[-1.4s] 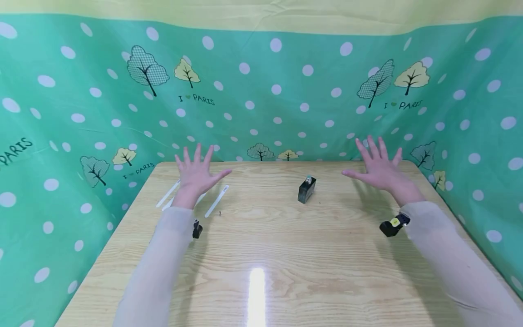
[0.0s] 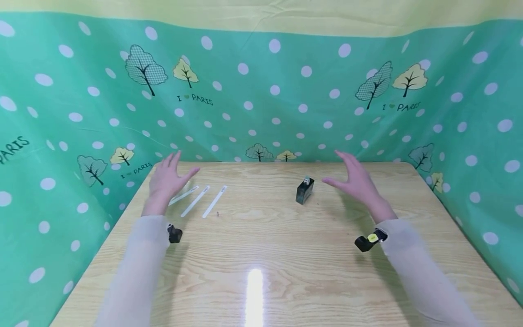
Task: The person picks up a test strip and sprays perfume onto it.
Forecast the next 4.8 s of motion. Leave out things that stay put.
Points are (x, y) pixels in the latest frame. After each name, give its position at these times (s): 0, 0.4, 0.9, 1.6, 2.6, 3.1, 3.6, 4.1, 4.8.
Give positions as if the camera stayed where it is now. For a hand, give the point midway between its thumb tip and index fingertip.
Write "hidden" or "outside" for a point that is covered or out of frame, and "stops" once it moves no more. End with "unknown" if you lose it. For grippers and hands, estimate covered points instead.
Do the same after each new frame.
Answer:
white paper test strip: (167, 192) (167, 192) (167, 192) (167, 192) (169, 191) (168, 187) (164, 184) (165, 179) (171, 170)
left hand: (182, 159) (164, 164) (149, 188) (149, 203) (149, 204) (149, 201) (147, 201) (150, 197) (156, 188)
right hand: (328, 165) (322, 168) (322, 172) (321, 173) (322, 174) (322, 176) (318, 178) (314, 179) unknown

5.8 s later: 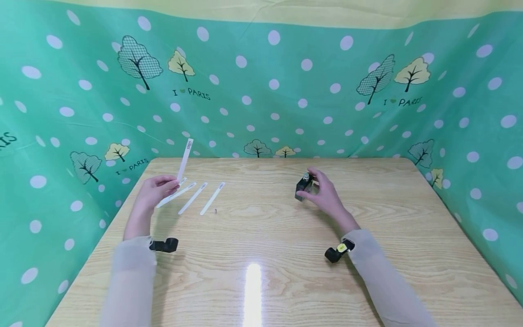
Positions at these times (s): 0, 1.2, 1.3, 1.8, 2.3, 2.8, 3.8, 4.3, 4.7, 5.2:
dark glass perfume bottle: (304, 187) (307, 181) (310, 180) (313, 176) (311, 175) stops
white paper test strip: (185, 161) (227, 167) (231, 166) (247, 165) (263, 162) (274, 163) (287, 162) (288, 162) (287, 162) (276, 161)
left hand: (175, 181) (211, 185) (213, 185) (230, 184) (246, 180) (252, 177) (263, 174) (265, 175) (263, 175) (254, 174)
right hand: (301, 180) (306, 177) (308, 173) (310, 168) (306, 167) stops

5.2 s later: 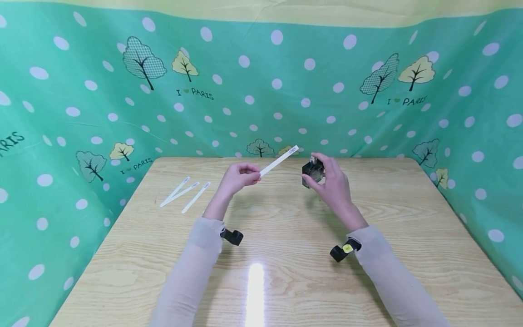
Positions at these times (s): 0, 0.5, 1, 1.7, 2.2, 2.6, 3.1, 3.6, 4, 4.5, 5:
white paper test strip: (279, 161) (264, 159) (254, 160) (247, 167) (248, 174) stops
left hand: (257, 174) (244, 172) (236, 173) (231, 177) (233, 181) (234, 182) (229, 180) (221, 177) (215, 176) (207, 176) (197, 177)

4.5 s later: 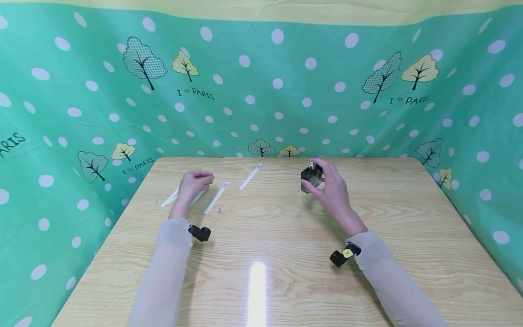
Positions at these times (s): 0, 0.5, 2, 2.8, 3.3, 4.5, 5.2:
white paper test strip: (173, 194) (173, 194) (173, 194) (173, 194) (177, 189) (175, 186) (164, 184)
white paper test strip: (183, 193) (183, 193) (183, 193) (183, 193) (183, 193) (182, 191) (172, 189)
left hand: (207, 176) (198, 178) (161, 189) (155, 201) (156, 202) (154, 202) (148, 199)

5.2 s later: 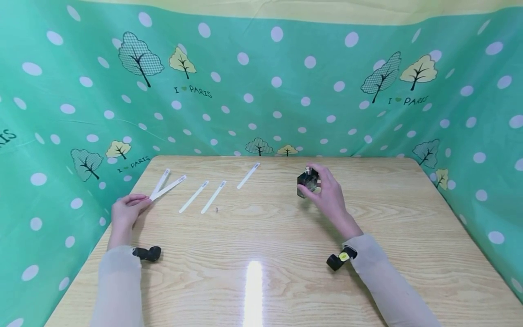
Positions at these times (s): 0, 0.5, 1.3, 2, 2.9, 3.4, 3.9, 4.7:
white paper test strip: (160, 183) (158, 179) (171, 170) (184, 169) (200, 170) (206, 169) (214, 169) (231, 167)
left hand: (144, 198) (139, 195) (152, 188) (164, 184) (180, 185) (186, 185) (193, 185) (210, 181)

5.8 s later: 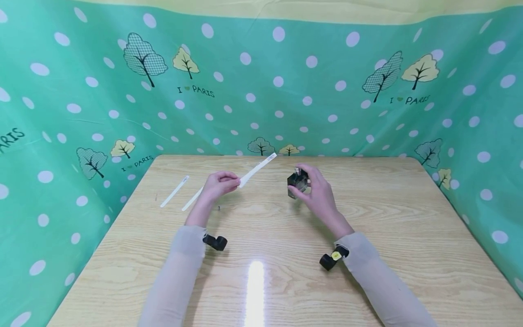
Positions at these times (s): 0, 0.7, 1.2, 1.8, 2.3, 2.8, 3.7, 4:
white paper test strip: (258, 168) (269, 171) (274, 173) stops
left hand: (235, 180) (245, 183) (250, 185) stops

